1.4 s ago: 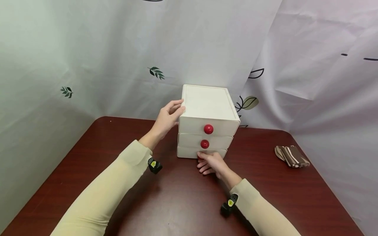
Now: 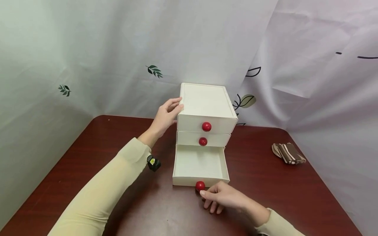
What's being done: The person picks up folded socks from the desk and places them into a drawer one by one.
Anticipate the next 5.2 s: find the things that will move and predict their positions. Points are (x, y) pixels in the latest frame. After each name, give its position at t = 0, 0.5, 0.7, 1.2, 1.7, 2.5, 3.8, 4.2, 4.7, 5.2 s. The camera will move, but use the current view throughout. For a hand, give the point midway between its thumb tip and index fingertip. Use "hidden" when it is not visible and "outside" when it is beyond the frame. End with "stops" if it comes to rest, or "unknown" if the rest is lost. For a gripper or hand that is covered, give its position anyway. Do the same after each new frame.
folded brown striped socks: (289, 153) (289, 153) (289, 153) (289, 153) (286, 153) (282, 154) (258, 146) (239, 155) (214, 159) (202, 160)
right hand: (200, 200) (237, 171) (253, 158) (283, 145) (287, 143) (280, 150) (257, 143) (238, 151) (212, 155) (199, 157)

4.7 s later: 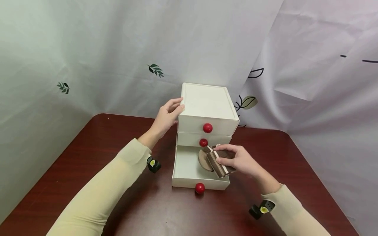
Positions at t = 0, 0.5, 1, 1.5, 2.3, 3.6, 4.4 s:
white drawer with red knob: (200, 172) (200, 172) (200, 172) (200, 172) (200, 172) (201, 167) (201, 154)
folded brown striped socks: (216, 161) (203, 162) stops
right hand: (213, 157) (199, 158) (199, 161) (205, 159) (198, 206) (194, 186) (195, 165)

